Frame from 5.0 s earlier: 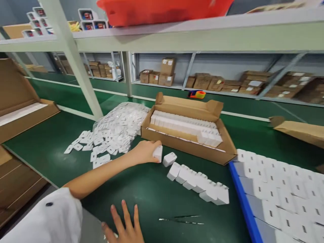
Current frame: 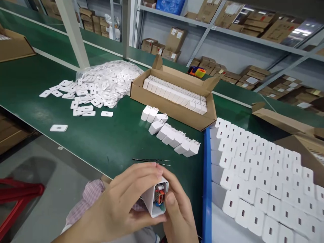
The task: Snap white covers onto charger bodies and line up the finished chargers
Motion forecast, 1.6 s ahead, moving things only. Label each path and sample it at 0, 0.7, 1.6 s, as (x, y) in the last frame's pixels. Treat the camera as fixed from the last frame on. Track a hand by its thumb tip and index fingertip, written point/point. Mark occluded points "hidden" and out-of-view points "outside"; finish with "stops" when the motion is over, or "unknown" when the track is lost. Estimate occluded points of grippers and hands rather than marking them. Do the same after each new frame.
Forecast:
white charger body: (155, 196) (146, 183) (151, 182)
left hand: (170, 212)/(165, 180) (149, 187)/(154, 170) (156, 186)/(159, 167)
right hand: (172, 189)/(159, 167) (155, 173)/(140, 162) (149, 187)/(146, 165)

